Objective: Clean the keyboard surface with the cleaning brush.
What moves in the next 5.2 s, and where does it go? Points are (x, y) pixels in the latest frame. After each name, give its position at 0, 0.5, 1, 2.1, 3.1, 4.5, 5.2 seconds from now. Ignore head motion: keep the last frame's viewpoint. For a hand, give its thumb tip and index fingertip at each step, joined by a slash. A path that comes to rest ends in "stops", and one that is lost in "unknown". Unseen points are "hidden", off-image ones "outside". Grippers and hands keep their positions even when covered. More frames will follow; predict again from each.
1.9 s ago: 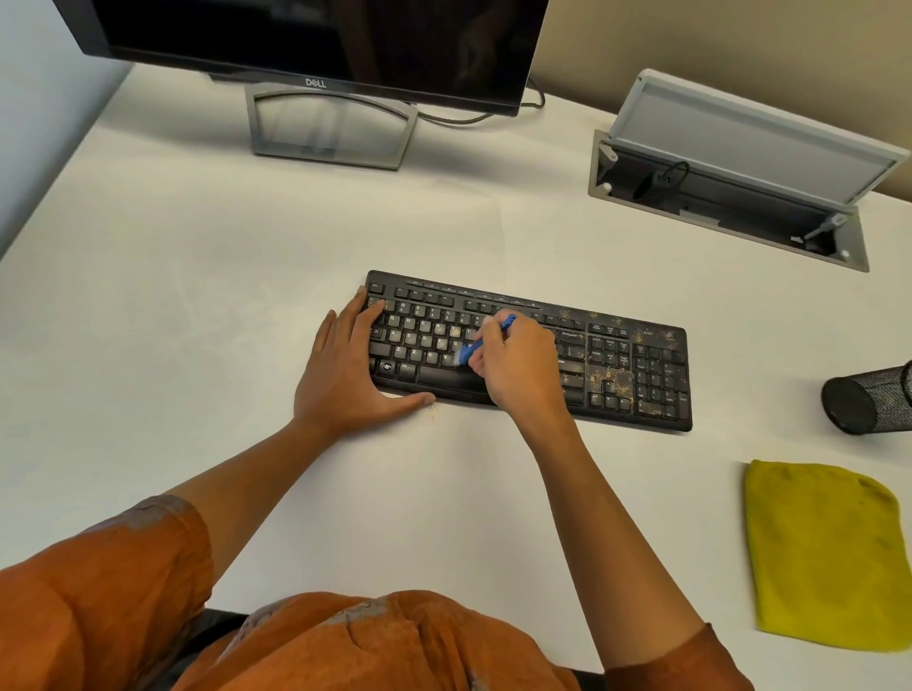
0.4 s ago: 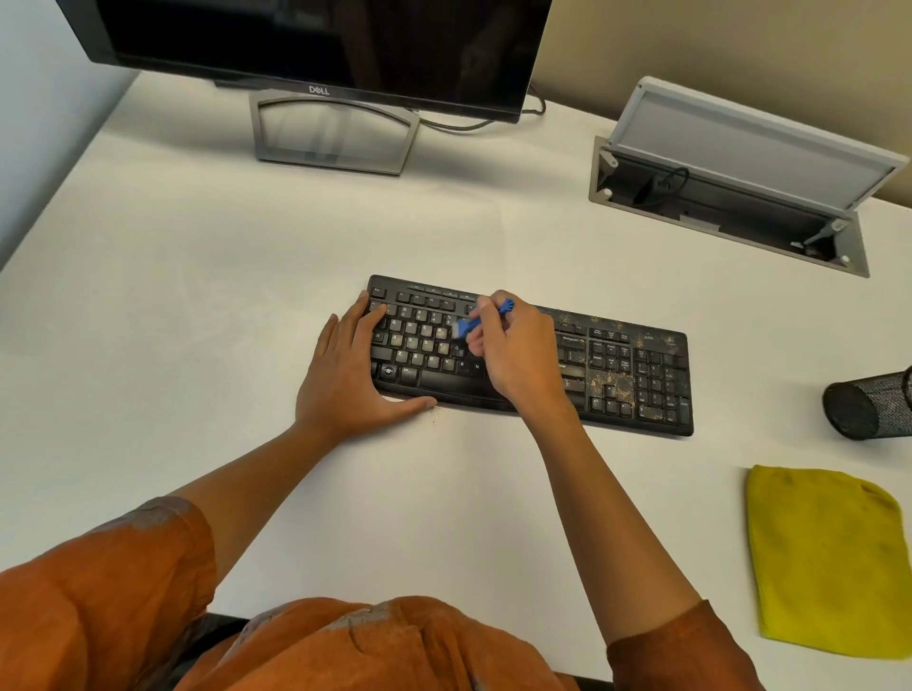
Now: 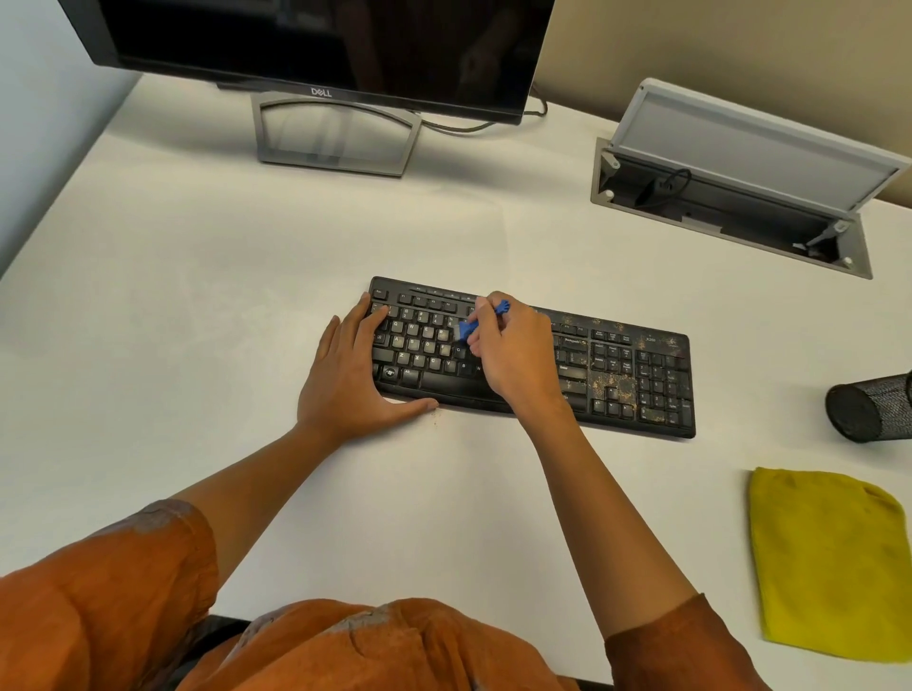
small blue cleaning brush: (483, 319) (476, 330) (500, 348) (540, 326) (536, 336) (519, 336) (507, 323)
right hand: (482, 298)/(470, 329) (473, 313)/(465, 344) (506, 321)/(492, 351) (539, 313)/(535, 332) (539, 323)/(533, 346) (525, 311)/(515, 336) (509, 307)/(494, 333)

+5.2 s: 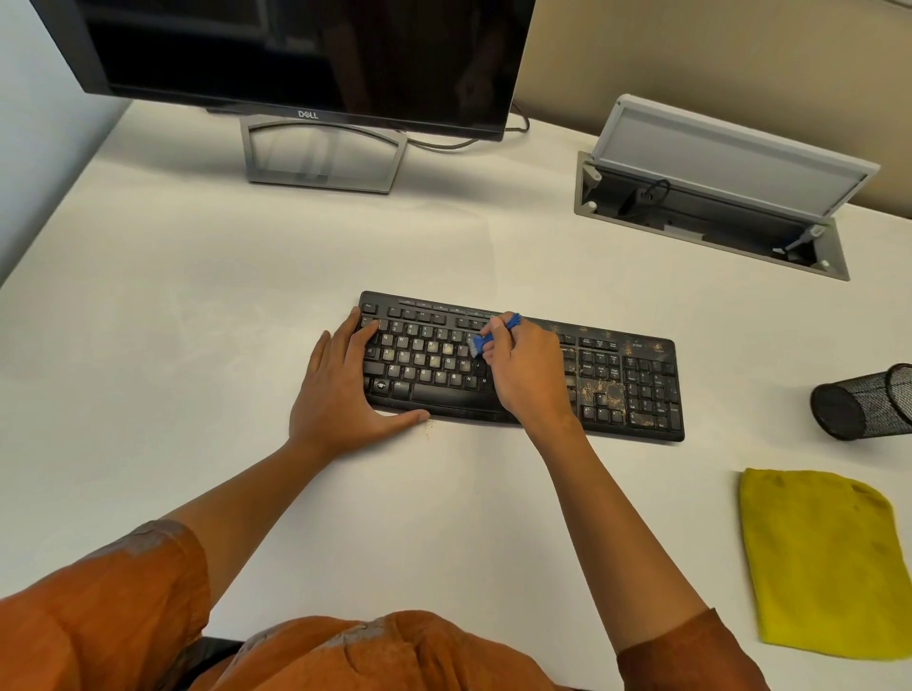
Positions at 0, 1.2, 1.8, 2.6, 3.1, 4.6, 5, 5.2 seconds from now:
small blue cleaning brush: (494, 333) (510, 312) (500, 316) (486, 317) (478, 304) (473, 337) (434, 365) (433, 362)
right hand: (496, 318)/(483, 344) (511, 303)/(500, 320) (506, 302)/(494, 327) (492, 299)/(484, 328) (476, 291)/(468, 314) (473, 324)/(464, 352) (433, 351)/(433, 388) (426, 355)/(422, 382)

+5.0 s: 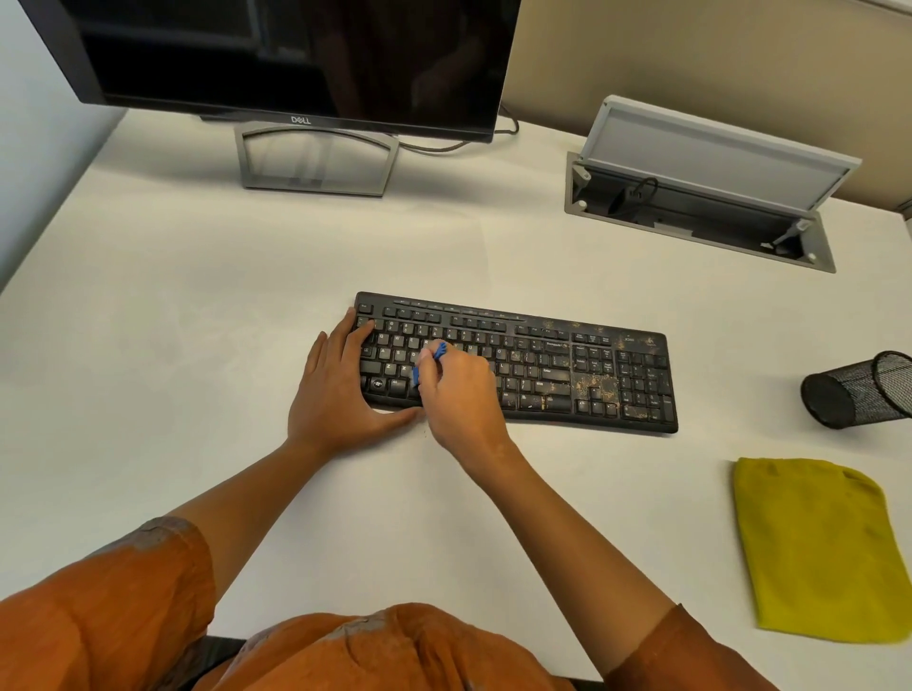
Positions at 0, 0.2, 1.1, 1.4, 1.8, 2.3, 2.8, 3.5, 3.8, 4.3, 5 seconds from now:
small blue cleaning brush: (429, 362) (428, 359) (538, 376) (532, 377) (538, 371) (542, 389) (555, 371) (542, 390) (558, 381) (556, 377) (551, 385)
right hand: (428, 348)/(428, 384) (421, 351)/(418, 379) (547, 355)/(534, 381) (539, 356)/(527, 385) (547, 354)/(528, 382) (550, 370)/(538, 396) (556, 361)/(541, 381) (544, 379)/(528, 400) (562, 370)/(540, 389) (557, 367)/(535, 387) (556, 371)/(535, 396)

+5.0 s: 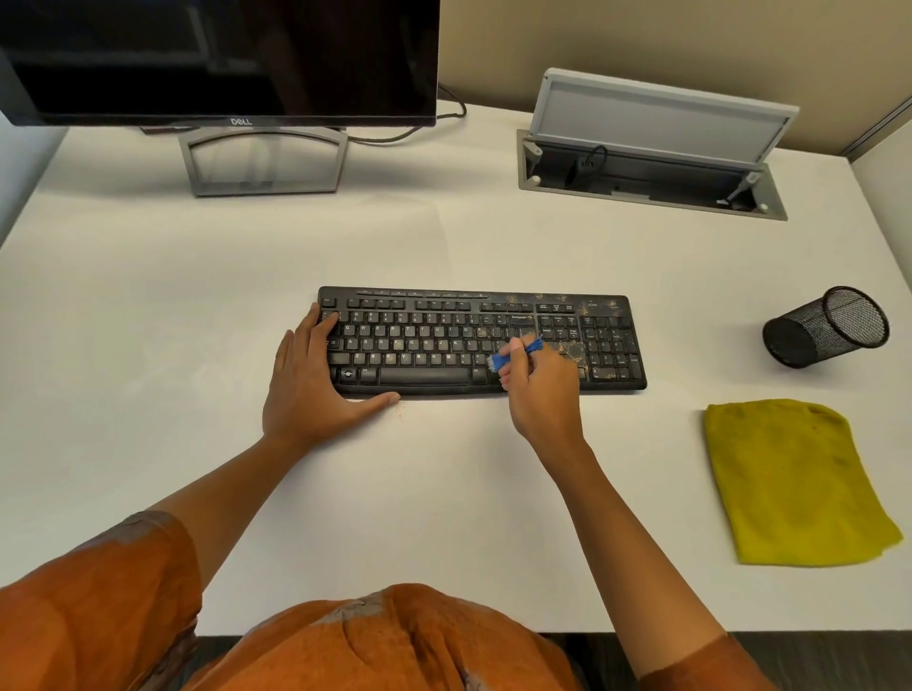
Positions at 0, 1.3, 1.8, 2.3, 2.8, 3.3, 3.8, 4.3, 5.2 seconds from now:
small blue cleaning brush: (516, 355) (494, 311) (516, 315) (507, 318) (509, 314) (497, 305) (497, 319) (497, 323) (493, 307)
right hand: (519, 340)/(503, 368) (504, 296)/(498, 314) (515, 295)/(512, 318) (509, 302)/(504, 329) (514, 294)/(501, 320) (502, 293)/(486, 315) (500, 302)/(493, 331) (500, 301)/(492, 330) (494, 295)/(487, 325)

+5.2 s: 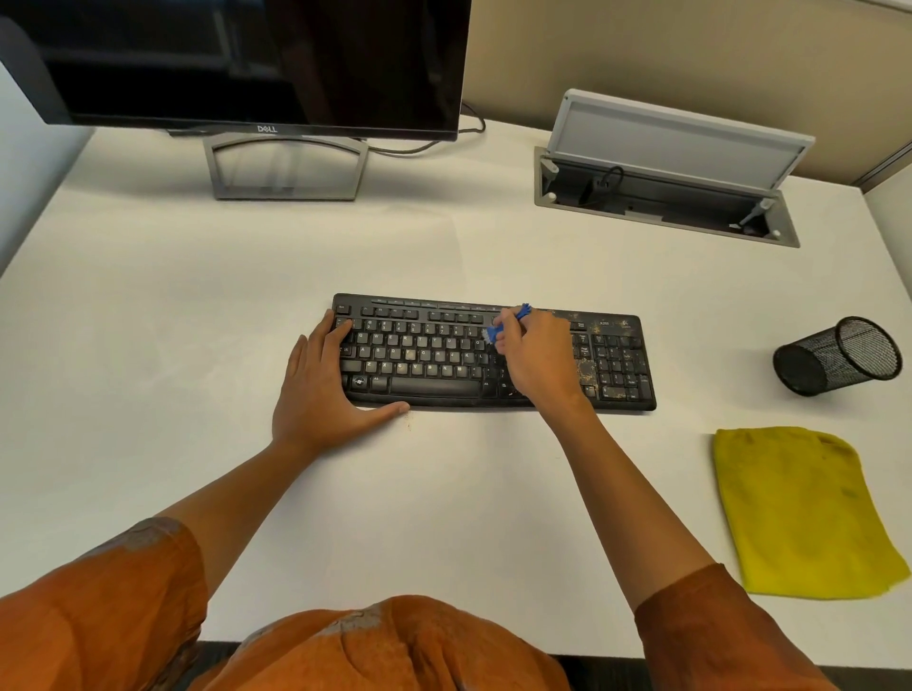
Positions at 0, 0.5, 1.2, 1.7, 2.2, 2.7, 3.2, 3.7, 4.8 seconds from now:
small blue cleaning brush: (507, 322) (513, 343) (495, 338) (507, 345) (525, 345) (528, 368) (528, 355) (542, 354) (559, 373)
right hand: (508, 310)/(500, 339) (517, 319)/(508, 349) (498, 318)/(496, 347) (510, 322)/(498, 346) (527, 331)/(512, 355) (533, 343)/(516, 370) (526, 344)/(516, 371) (540, 346)/(531, 361) (563, 359)/(549, 383)

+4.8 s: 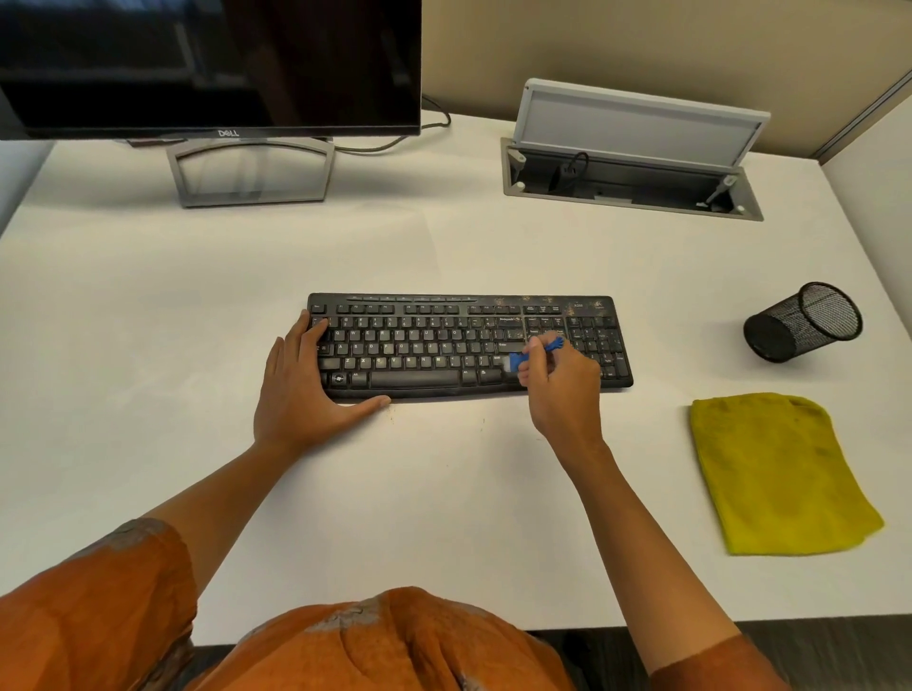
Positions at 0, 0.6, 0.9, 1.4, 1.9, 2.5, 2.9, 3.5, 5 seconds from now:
small blue cleaning brush: (534, 355) (532, 363) (531, 366) (536, 356) (515, 351) (561, 337) (509, 339) (532, 318) (524, 337)
right hand: (537, 341)/(526, 365) (538, 342)/(527, 369) (533, 345)/(521, 371) (541, 346)/(523, 362) (527, 338)/(514, 353) (560, 323)/(551, 348) (517, 319)/(505, 350) (534, 305)/(517, 331) (527, 316)/(515, 344)

